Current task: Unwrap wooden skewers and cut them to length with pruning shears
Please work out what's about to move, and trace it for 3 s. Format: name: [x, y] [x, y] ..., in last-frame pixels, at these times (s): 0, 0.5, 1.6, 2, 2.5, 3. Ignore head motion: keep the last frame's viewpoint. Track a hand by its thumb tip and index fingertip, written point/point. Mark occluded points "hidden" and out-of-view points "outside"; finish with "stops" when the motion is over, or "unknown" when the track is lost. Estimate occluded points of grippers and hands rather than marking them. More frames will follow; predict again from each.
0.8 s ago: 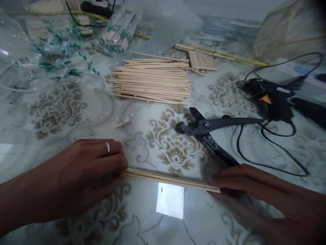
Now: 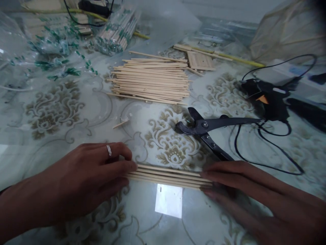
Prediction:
left hand: [123, 172]/[134, 171] [124, 174]/[134, 178] [127, 174]/[138, 170] [129, 173]/[137, 170] [128, 173]/[138, 172] [126, 172]/[135, 170]
right hand: [215, 189]/[205, 179] [217, 191]/[199, 185] [234, 172]/[219, 173] [232, 175]/[217, 176] [222, 185]/[214, 182] [216, 186]/[206, 186]

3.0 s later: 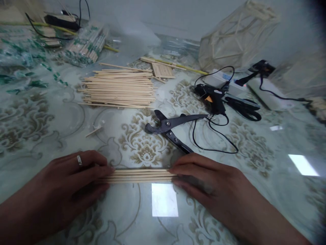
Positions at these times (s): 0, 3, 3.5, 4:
left hand: [101, 179]/[110, 175] [100, 178]/[105, 184] [98, 178]/[102, 183] [98, 178]/[101, 184]

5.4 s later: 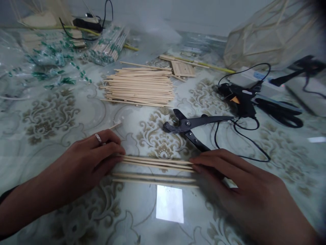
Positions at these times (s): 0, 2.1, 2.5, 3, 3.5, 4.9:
small bunch of wooden skewers: [156, 168] [154, 177] [154, 176] [155, 176] [154, 174] [157, 174]
left hand: [117, 155]/[121, 158] [120, 174]/[126, 171] [121, 174]/[128, 171] [120, 175]/[129, 172] [119, 174]/[129, 171] [120, 170]/[130, 170]
right hand: [200, 168]/[191, 165] [192, 182]/[182, 175] unknown

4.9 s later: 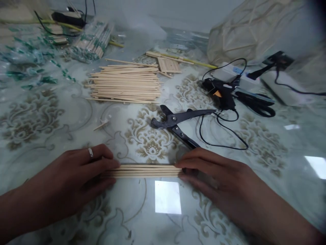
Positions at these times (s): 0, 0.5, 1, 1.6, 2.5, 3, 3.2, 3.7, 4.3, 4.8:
short cut skewer piece: [101, 126] [101, 126] [101, 126] [101, 126] [101, 126] [101, 126] [100, 130] [99, 140] [193, 186] [183, 171]
left hand: [106, 171]/[116, 170] [105, 173]/[115, 171] [105, 176]/[110, 179] [106, 174]/[110, 176] [108, 176]/[119, 166] [111, 176]/[122, 165] [95, 136]/[93, 130] [88, 137]/[90, 145] [171, 181]/[174, 184] [134, 187]/[157, 184]
right hand: [182, 169]/[174, 171] [181, 171]/[174, 171] [181, 171]/[176, 177] [179, 173]/[174, 176] [205, 150]/[195, 150] [191, 158]/[180, 163] [188, 162]/[178, 168] [188, 169]/[178, 176] [211, 180]/[206, 187] [192, 178]/[184, 170]

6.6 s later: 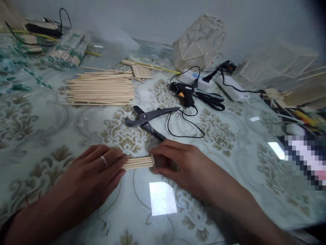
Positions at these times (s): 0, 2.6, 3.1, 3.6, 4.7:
small bunch of wooden skewers: [123, 164] [116, 166] [123, 167] [114, 167] [112, 169]
short cut skewer piece: [153, 161] [141, 162] [123, 190] [107, 180] [54, 104]
left hand: [120, 168]/[130, 163] [103, 164]/[111, 159] [121, 195]/[128, 190] [104, 174]/[107, 185] [44, 106]/[50, 106]
right hand: [155, 168]/[150, 159] [152, 169]/[138, 159] unknown

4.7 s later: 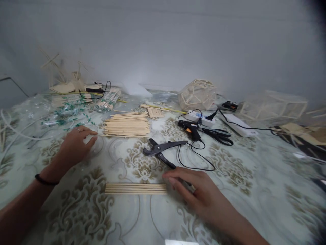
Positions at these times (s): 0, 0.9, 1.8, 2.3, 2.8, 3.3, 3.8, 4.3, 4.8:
small bunch of wooden skewers: [137, 189] [137, 188] [136, 188] [134, 189] [133, 193] stops
black hot glue gun: [190, 129] [190, 129] [190, 129] [188, 129] [199, 123] [285, 102] outside [228, 120] [208, 121]
left hand: [96, 136]/[96, 135] [121, 178]/[123, 183] [124, 191]/[123, 197] [126, 192]/[125, 194] [124, 193]/[124, 196] [122, 197]/[124, 200] stops
right hand: [171, 178]/[162, 179] [170, 182]/[162, 186] [191, 151]/[185, 150] [195, 129]/[197, 133] [194, 129]/[203, 129] [255, 114]/[255, 111] [309, 92]/[300, 105] [217, 125]/[224, 130] [206, 132]/[208, 129]

